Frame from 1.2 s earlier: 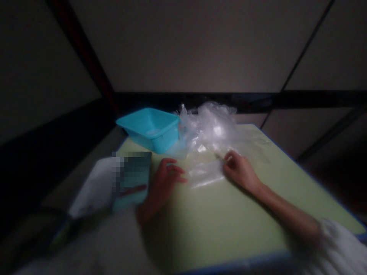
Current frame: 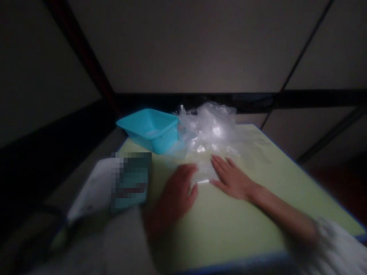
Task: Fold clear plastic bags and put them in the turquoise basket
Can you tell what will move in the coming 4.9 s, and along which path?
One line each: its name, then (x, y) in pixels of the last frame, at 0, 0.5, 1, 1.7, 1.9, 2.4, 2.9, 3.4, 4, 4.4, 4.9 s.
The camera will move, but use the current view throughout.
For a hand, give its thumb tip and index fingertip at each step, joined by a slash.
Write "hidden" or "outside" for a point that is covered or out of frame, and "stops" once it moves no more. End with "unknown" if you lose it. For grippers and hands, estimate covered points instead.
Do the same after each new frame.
left hand: (194, 183)/(199, 171) (225, 182)/(211, 162) (208, 184)/(199, 164) (194, 183)/(197, 163) (191, 178)/(195, 161) (197, 180)/(207, 168) (209, 204)/(220, 185) (209, 204)/(219, 184) (213, 211)/(223, 187) (215, 212)/(221, 187) (215, 214)/(221, 186)
right hand: (210, 183)/(211, 161) (212, 182)/(209, 162) (210, 182)/(210, 161) (228, 161)/(220, 154) (231, 161)/(223, 154) (231, 164)/(224, 159) (233, 165)/(225, 162) (234, 165)/(224, 163) (236, 163)/(228, 164) (235, 166)/(225, 169) (232, 172)/(224, 176)

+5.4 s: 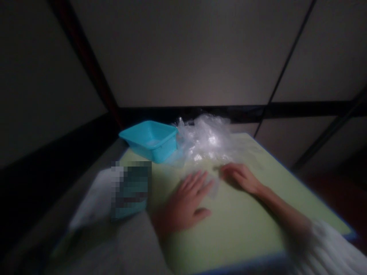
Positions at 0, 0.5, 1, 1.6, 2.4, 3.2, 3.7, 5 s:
folded clear plastic bag: (204, 181) (204, 186) (199, 183) (199, 181) (199, 181) (201, 181) (200, 180) (211, 198)
left hand: (207, 212)/(214, 184) (200, 198)/(207, 182) (209, 223)/(218, 194) (209, 225)/(218, 195) (209, 224)/(218, 197) (211, 227)/(218, 194) (211, 230)/(218, 195) (218, 228)/(223, 195)
right hand: (229, 173)/(221, 175) (224, 183)/(218, 188) (228, 189)/(226, 196) (228, 190)/(223, 195) (234, 191)/(225, 195) (232, 187)/(225, 191) (232, 184)/(224, 188) (220, 185)/(211, 181)

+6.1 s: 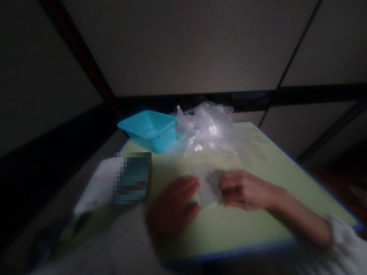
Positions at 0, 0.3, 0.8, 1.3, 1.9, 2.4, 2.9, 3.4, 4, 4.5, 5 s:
folded clear plastic bag: (208, 185) (208, 186) (207, 183) (207, 184) (207, 177) (207, 177) (204, 179) stops
left hand: (197, 206)/(201, 186) (200, 210)/(208, 200) (204, 213)/(206, 202) (199, 200)/(207, 203) (197, 189)/(198, 175) (198, 185)/(195, 171) (197, 183)/(194, 171) (198, 188)/(202, 176) (201, 193)/(204, 173) (207, 198)/(204, 175) (204, 195)/(205, 175)
right hand: (223, 208)/(228, 205) (222, 202)/(232, 206) (221, 203)/(226, 206) (220, 197)/(221, 201) (213, 174)/(220, 180) (221, 166)/(219, 167) (205, 205)/(202, 173) (207, 195)/(204, 166) (206, 197)/(202, 168) (206, 201)/(200, 170) (205, 201)/(201, 170)

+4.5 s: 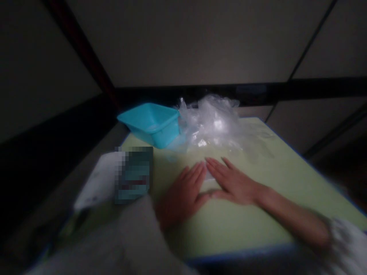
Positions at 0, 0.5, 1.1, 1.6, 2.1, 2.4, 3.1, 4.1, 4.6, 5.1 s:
left hand: (211, 195)/(208, 171) (207, 191)/(209, 171) (199, 189)/(205, 171) (205, 195)/(211, 181) (200, 178)/(205, 168) (203, 177)/(207, 163) (201, 179)/(203, 165) (207, 188)/(209, 168) (206, 187)/(209, 169) (204, 189)/(210, 167)
right hand: (209, 198)/(204, 166) (209, 198)/(204, 166) (221, 180)/(220, 182) (226, 185)/(220, 187) (219, 178)/(208, 170) (211, 176)/(204, 160) (214, 176)/(212, 159) (208, 191)/(206, 164) (208, 191)/(205, 164) (217, 192)/(210, 161)

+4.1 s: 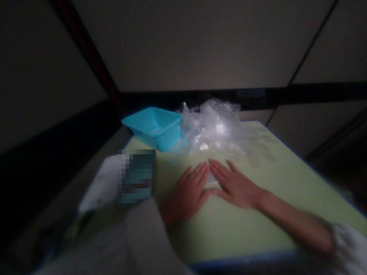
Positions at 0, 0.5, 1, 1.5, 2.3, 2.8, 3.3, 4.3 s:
left hand: (209, 191)/(211, 171) (208, 191)/(211, 172) (206, 192)/(212, 170) (209, 200)/(215, 177) (207, 191)/(215, 178) (206, 190)/(211, 171) (205, 192)/(212, 173) (195, 181)/(203, 166)
right hand: (210, 195)/(208, 167) (210, 195)/(207, 167) (220, 195)/(212, 165) (219, 203)/(210, 171) (223, 193)/(212, 169) (223, 196)/(212, 166) (220, 196)/(211, 168) (222, 180)/(220, 183)

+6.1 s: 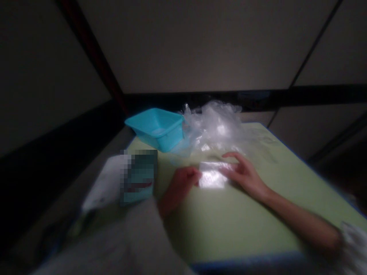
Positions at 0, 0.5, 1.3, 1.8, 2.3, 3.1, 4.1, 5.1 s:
folded clear plastic bag: (214, 175) (216, 177) (215, 179) (217, 171) (226, 164) (253, 152) (208, 158) (209, 158)
turquoise plastic basket: (157, 128) (157, 128) (157, 128) (154, 127) (157, 121) (218, 157) (222, 161) (223, 161)
left hand: (200, 174)/(198, 184) (204, 175)/(202, 180) (193, 165)/(195, 170) (171, 146)/(168, 132) (166, 144)/(173, 142) (206, 199)/(215, 203) (209, 201)/(215, 208) (210, 202)/(216, 207)
right hand: (221, 170)/(222, 160) (219, 175)/(215, 172) (216, 179)/(214, 173) (219, 171)/(217, 164) (227, 165)/(226, 156) (255, 150)/(257, 141) (221, 158)/(203, 151) (223, 159)/(201, 145)

